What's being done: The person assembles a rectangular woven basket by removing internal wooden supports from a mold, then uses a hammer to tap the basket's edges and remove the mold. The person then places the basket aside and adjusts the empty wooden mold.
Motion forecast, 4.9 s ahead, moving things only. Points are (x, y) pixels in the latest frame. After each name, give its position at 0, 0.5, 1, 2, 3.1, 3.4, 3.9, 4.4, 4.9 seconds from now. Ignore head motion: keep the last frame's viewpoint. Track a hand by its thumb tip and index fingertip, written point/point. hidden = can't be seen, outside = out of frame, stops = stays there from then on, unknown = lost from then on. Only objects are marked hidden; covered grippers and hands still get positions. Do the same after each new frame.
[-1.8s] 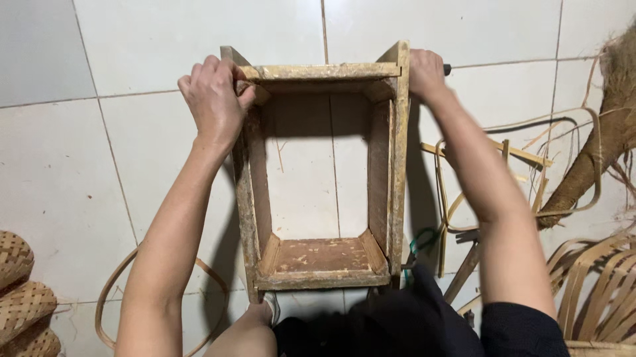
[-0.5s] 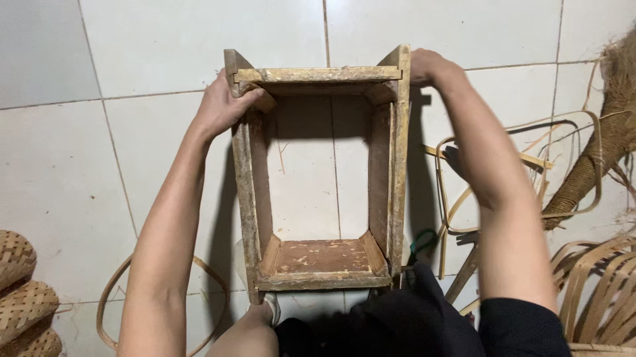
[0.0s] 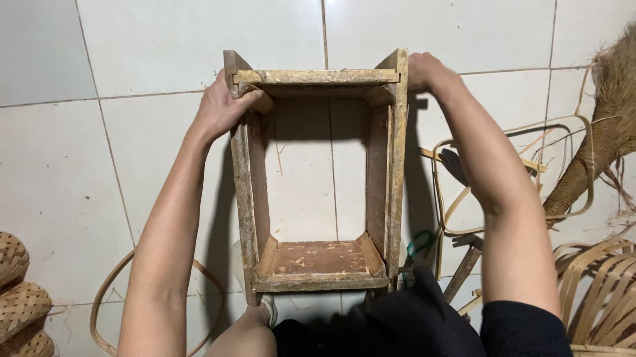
black metal screw handle: hidden (433, 76) (434, 72) (419, 77) (419, 77) (419, 77) (419, 77) (419, 77) (436, 83)
left hand: (262, 96)/(242, 80) (261, 93)/(242, 74) (262, 93)/(241, 73) (246, 96)/(249, 89) (242, 104)/(249, 69) (254, 96)/(250, 68) (250, 100)/(247, 61) (248, 99)/(239, 55) (252, 101)/(213, 44)
right hand: (392, 74)/(403, 76) (387, 63)/(399, 73) (385, 71)/(391, 72) (313, 99)/(309, 64) (279, 121)/(277, 99) (268, 125)/(279, 98) (360, 79)/(343, 57) (410, 49)/(408, 24) (399, 66)/(403, 74)

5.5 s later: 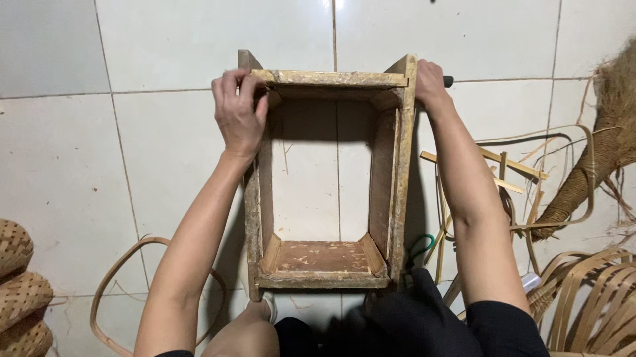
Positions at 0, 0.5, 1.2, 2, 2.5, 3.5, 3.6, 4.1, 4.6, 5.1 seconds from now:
rectangular wooden mold: (327, 178) (325, 176) (327, 176) (331, 177) (316, 186) (313, 178) (315, 177) (319, 184) (318, 179) (319, 177)
left hand: (265, 92)/(259, 77) (259, 97)/(243, 52) (258, 102)/(236, 52) (265, 104)/(243, 58) (256, 103)/(233, 58) (242, 99)/(221, 50) (243, 102)/(216, 51) (261, 128)/(229, 70) (257, 134)/(236, 88) (266, 125)/(236, 88)
right hand: (399, 71)/(408, 80) (402, 88)/(412, 73) (414, 96)/(415, 69) (412, 82)/(417, 78) (401, 80)/(404, 89) (381, 103)/(408, 47) (389, 103)/(419, 40) (264, 104)/(243, 80) (269, 80)/(262, 74) (244, 91)/(238, 82)

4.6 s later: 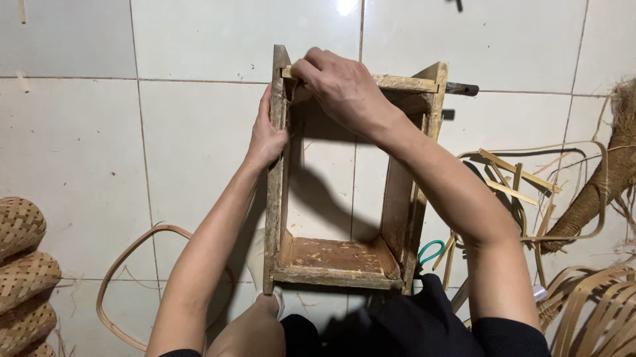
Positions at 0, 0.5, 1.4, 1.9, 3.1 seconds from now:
left hand: (288, 129)/(271, 82) (297, 121)/(271, 82) (283, 134)/(265, 87) (286, 125)/(260, 69) (292, 96)/(293, 56)
right hand: (312, 76)/(305, 69) (286, 86)/(281, 75) (295, 89)/(283, 79) (294, 89)/(289, 81) (293, 127)/(300, 100)

